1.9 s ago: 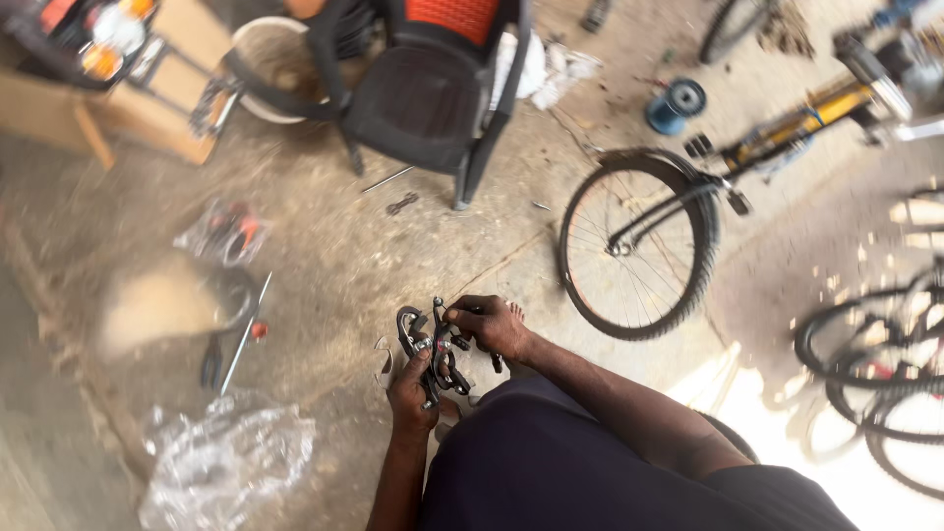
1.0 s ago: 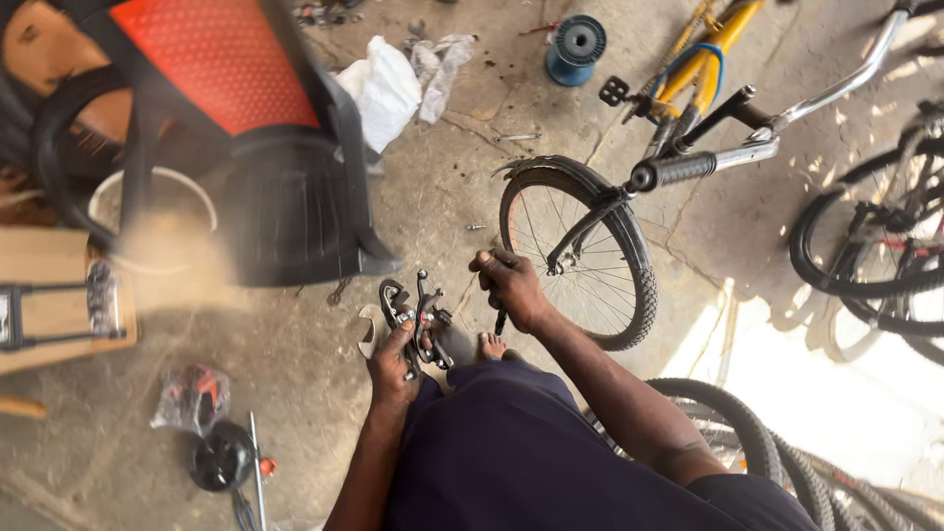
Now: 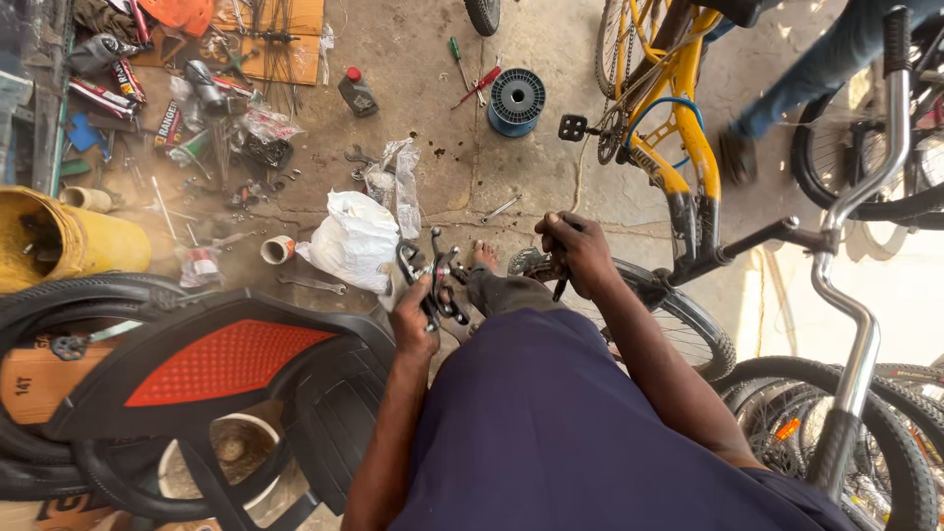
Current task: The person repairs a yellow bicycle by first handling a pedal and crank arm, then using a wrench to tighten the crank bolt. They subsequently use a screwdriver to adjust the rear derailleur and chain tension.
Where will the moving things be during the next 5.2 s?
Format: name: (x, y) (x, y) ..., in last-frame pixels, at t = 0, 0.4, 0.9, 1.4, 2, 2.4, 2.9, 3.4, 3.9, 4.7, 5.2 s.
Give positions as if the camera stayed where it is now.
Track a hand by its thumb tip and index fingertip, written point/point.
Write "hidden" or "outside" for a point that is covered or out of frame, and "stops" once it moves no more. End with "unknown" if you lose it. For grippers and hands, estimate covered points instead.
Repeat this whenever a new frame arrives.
yellow bicycle: (676, 111) (676, 111) (676, 111) (676, 111) (676, 111) (676, 111) (860, 32) (825, 4) (801, 41) (767, 72) (755, 81)
black brake caliper: (441, 283) (454, 225) (642, 25) outside outside (867, 6) (809, 1) outside (779, 2) (724, 64) (736, 112)
silver brake caliper: (410, 263) (425, 195) outside outside outside outside outside outside outside (745, 43) (750, 93)
black brake lever: (562, 277) (584, 227) (653, 115) (761, 25) outside outside outside hidden hidden hidden hidden
wide flat open-end wrench: (395, 292) (400, 228) (563, 23) outside outside outside outside hidden hidden hidden outside
left hand: (420, 277)/(434, 278) (437, 218)/(448, 222) (625, 26)/(627, 17) outside outside outside outside outside outside outside outside
right hand: (552, 216)/(540, 231) (590, 161)/(573, 175) (666, 46)/(651, 53) outside outside (841, 48)/(839, 61) (785, 14)/(786, 49) outside/(798, 3) (762, 51)/(765, 69) (706, 87)/(712, 122) (727, 141)/(731, 156)

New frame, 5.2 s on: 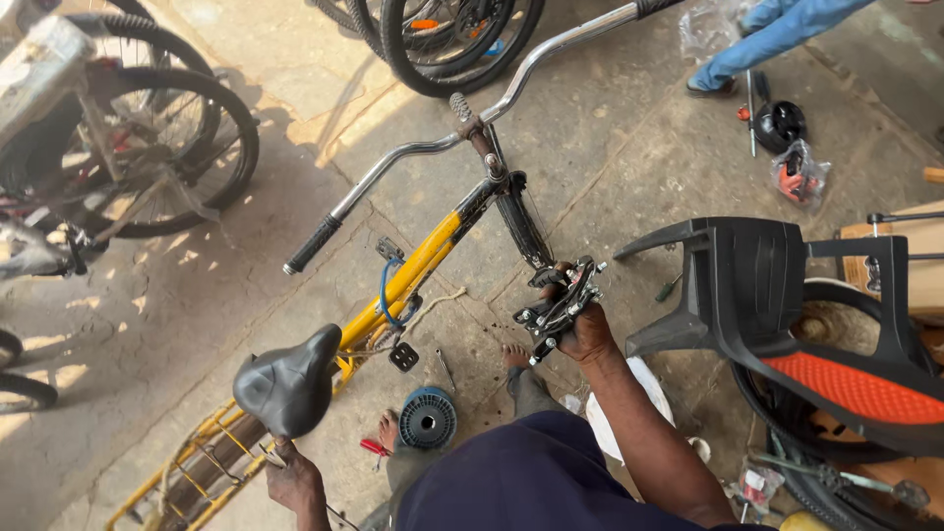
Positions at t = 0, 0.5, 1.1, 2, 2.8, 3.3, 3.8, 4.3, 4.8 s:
yellow bicycle: (386, 302) (388, 266) (388, 266) (388, 266) (388, 266) (388, 266) (364, 270) (369, 280) (375, 274)
black brake caliper: (565, 307) (530, 349) (536, 382) (503, 336) (487, 321) (485, 308) (479, 321) stops
silver brake caliper: (547, 317) (518, 314) (496, 331) (476, 292) (470, 322) (472, 327) (409, 350) stops
wide flat open-end wrench: (283, 465) (417, 451) (447, 354) (473, 293) stops
blue plastic spool: (428, 419) (428, 419) (428, 419) (470, 409) (503, 427) (507, 399) stops
left hand: (282, 437)/(292, 466) (427, 424)/(431, 442) (461, 358)/(443, 355) (480, 389)/(470, 384) (522, 398)/(519, 391) (496, 355)/(485, 348) (278, 395)/(283, 391) (260, 404)/(273, 396) (277, 410)/(292, 399)
right hand: (577, 286)/(558, 268) (530, 297)/(511, 292) (525, 317)/(514, 313) (487, 309)/(491, 300) (485, 326)/(475, 321) (477, 325)/(478, 315) (466, 288)/(464, 275) (534, 219)/(542, 206) (549, 204)/(532, 201)

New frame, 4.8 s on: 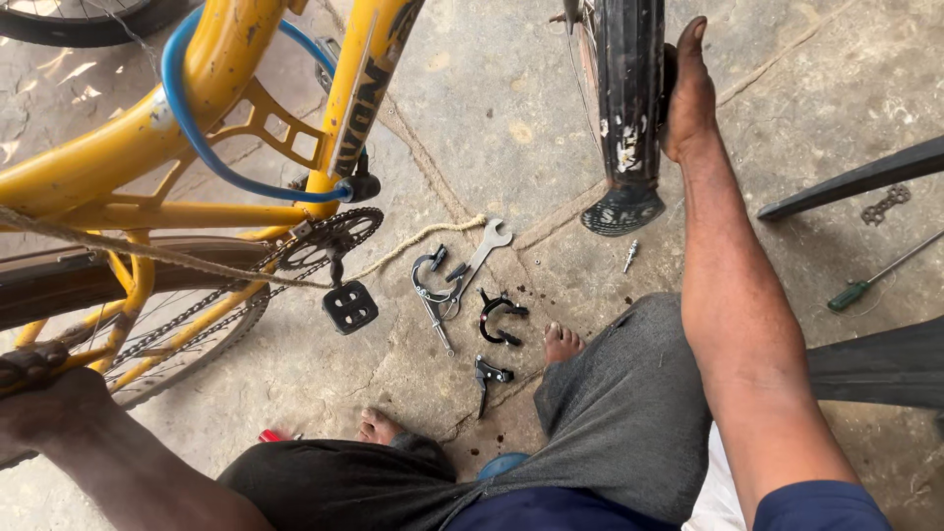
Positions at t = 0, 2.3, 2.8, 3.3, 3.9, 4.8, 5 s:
yellow bicycle: (288, 162) (323, 145) (305, 135) (300, 136) (322, 151) (350, 157) (349, 155)
left hand: outside/(13, 379) outside/(62, 325) outside/(62, 318) outside/(82, 314) outside/(66, 297) outside outside

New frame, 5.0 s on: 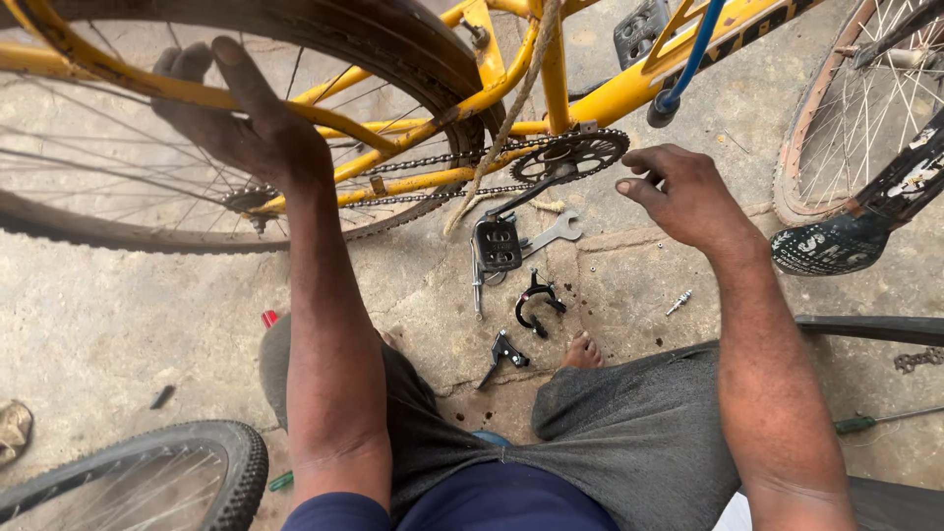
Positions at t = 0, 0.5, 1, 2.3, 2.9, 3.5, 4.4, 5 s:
yellow bicycle: (558, 103) (574, 57) (541, 73) (523, 76) (532, 84) (537, 89) (527, 63) (539, 42)
left hand: (228, 58)/(197, 51) (196, 50)/(155, 46) (209, 43)/(215, 47) (161, 28)/(225, 51) (179, 43)/(235, 59) (188, 44)/(243, 75) (246, 135)/(216, 101) (325, 85)/(323, 84)
right hand: (617, 190)/(626, 166) (641, 155)/(651, 136) (560, 208)/(561, 210) (488, 212)/(450, 220) (527, 188)/(496, 188) (552, 237)/(569, 234) (547, 192)/(559, 184) (610, 240)/(619, 208)

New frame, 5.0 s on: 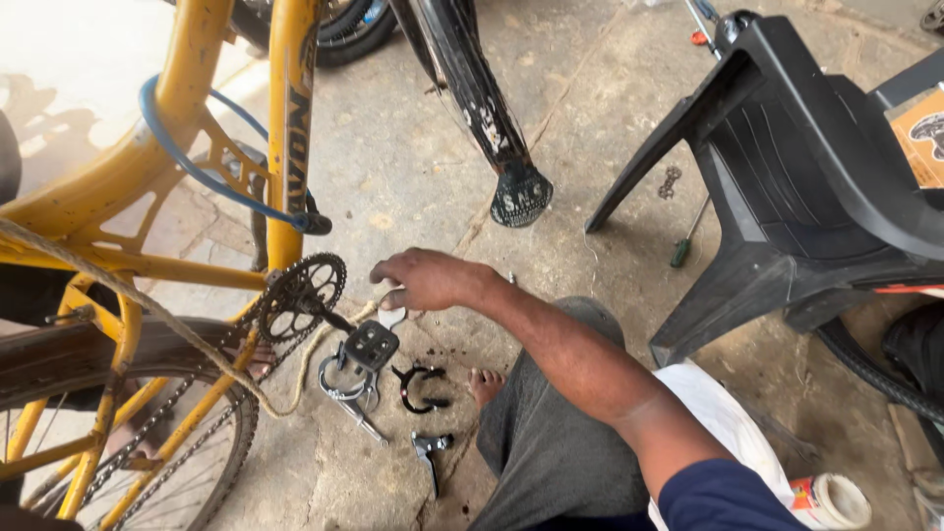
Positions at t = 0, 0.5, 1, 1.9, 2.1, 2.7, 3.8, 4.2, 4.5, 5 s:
yellow bicycle: (221, 236) (270, 287) (214, 252) stops
black brake caliper: (420, 388) (420, 388) (420, 388) (391, 407) (397, 406) (382, 343) (402, 373) (404, 370) (384, 351) (390, 351)
left hand: (53, 414)/(60, 412) (115, 434)/(92, 438) (320, 391)/(295, 381) (391, 401)/(371, 399) (394, 403)/(383, 398) (372, 358)/(364, 327) (379, 397)/(427, 365) (396, 385)/(425, 364) (383, 365)/(410, 352) (380, 365)/(411, 341)
right hand: (390, 308)/(381, 280) (430, 312)/(420, 284) (430, 311)/(417, 282) (427, 324)/(415, 294) (429, 326)/(418, 296) (378, 323)/(366, 314) (387, 309)/(372, 320) (389, 300)/(377, 314) (392, 280)/(381, 290) (389, 304)/(379, 298)

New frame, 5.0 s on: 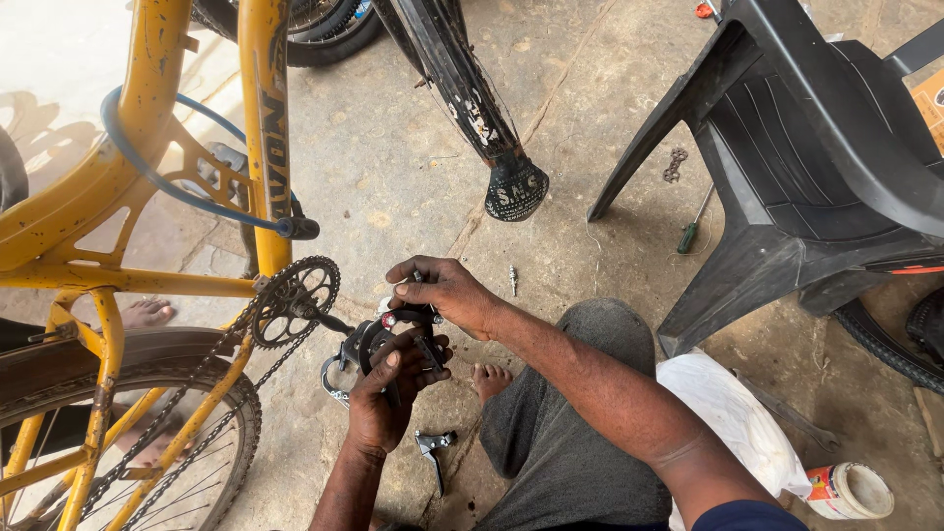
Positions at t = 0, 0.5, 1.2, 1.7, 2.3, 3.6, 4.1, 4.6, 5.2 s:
black brake caliper: (404, 336) (400, 336) (409, 325) (417, 304) (442, 337) (261, 417) (233, 412) (176, 448) (182, 444)
silver brake caliper: (338, 378) (338, 378) (338, 378) (338, 378) (338, 378) (338, 378) (338, 378) (278, 347) (234, 362)
wide flat open-end wrench: (386, 311) (386, 311) (386, 311) (386, 311) (386, 311) (386, 311) (363, 331) (342, 350) (255, 401)
left hand: (395, 352)/(425, 325) (387, 353)/(422, 325) (333, 336)/(438, 317) (393, 330)/(389, 310) (396, 377)/(416, 341) (185, 447)/(204, 423) (154, 466)/(183, 445) (136, 477)/(169, 462) (168, 465)/(171, 441)
right hand: (401, 288)/(390, 282) (399, 290)/(388, 281) (425, 272)/(410, 264) (429, 269)/(423, 262) (408, 294)/(397, 287) (450, 295)/(446, 284) (432, 348)/(431, 343) (414, 357)/(394, 343) (417, 397)/(410, 381)

